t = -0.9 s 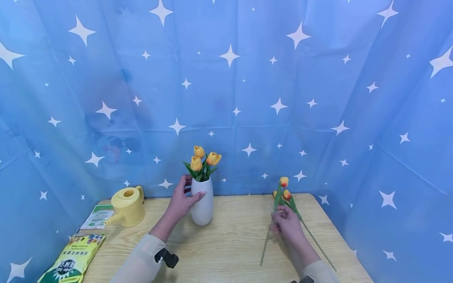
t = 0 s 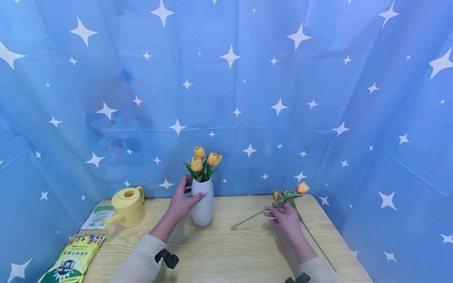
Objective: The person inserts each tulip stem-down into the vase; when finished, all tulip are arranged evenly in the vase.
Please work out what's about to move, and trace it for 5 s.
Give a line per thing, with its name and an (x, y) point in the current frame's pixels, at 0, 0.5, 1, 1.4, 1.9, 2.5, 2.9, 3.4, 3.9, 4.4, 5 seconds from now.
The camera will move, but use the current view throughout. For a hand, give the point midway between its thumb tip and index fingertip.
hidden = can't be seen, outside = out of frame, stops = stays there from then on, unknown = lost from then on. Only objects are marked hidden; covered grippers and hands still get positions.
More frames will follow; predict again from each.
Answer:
yellow-orange tulip: (277, 204) (278, 194) (279, 181) (281, 170) (275, 161) (254, 155) (241, 156) (225, 161) (215, 164) stops
right hand: (277, 205) (277, 196) (277, 182) (276, 172) (268, 162) (248, 160) (234, 164) (220, 171) (213, 173) stops

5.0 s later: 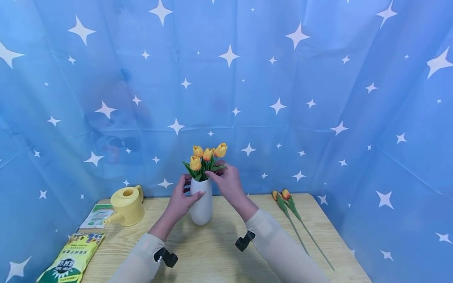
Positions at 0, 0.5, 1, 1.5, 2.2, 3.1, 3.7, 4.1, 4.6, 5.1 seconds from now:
yellow-orange tulip: (287, 214) (287, 214) (287, 214) (287, 214) hidden (286, 213) (284, 214) (279, 204) (277, 201) (277, 188)
right hand: (212, 171) (210, 174) (211, 174) (222, 181) (263, 199) (294, 216) (292, 218) (284, 210) (278, 202) (275, 189)

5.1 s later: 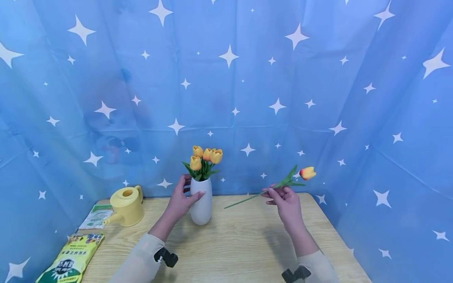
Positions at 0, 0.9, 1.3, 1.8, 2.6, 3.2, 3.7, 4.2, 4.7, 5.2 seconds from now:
yellow-orange tulip: (277, 187) (268, 158) (248, 155) (220, 150) (205, 151) (202, 156) (202, 161) (203, 165) stops
right hand: (275, 188) (260, 161) (243, 158) (219, 158) (207, 161) (205, 163) (207, 162) (218, 167) (241, 182) (283, 200)

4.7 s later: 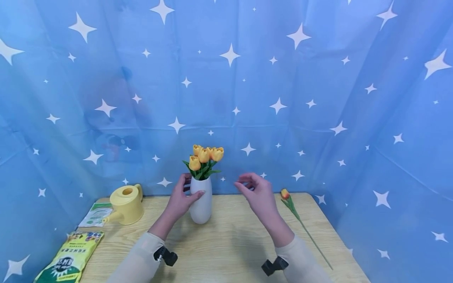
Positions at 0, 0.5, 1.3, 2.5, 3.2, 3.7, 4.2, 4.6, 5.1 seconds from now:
yellow-orange tulip: (297, 216) (297, 216) (296, 214) (291, 211) (284, 198) (280, 189) (281, 174) (276, 162) (258, 155)
right hand: (241, 182) (283, 199) (303, 217) (300, 215) (289, 201) (280, 189) (276, 173) (270, 161) (251, 155)

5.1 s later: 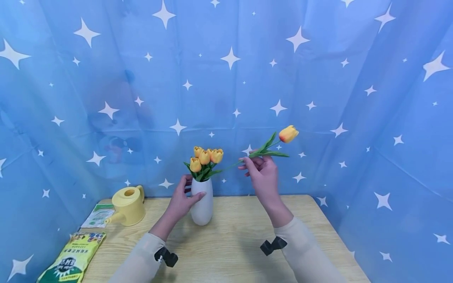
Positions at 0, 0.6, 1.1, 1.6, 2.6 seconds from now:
yellow-orange tulip: (256, 155) (235, 159) (221, 165) (210, 167) (205, 170)
right hand: (251, 156) (228, 165) (218, 172) (215, 171) (213, 178)

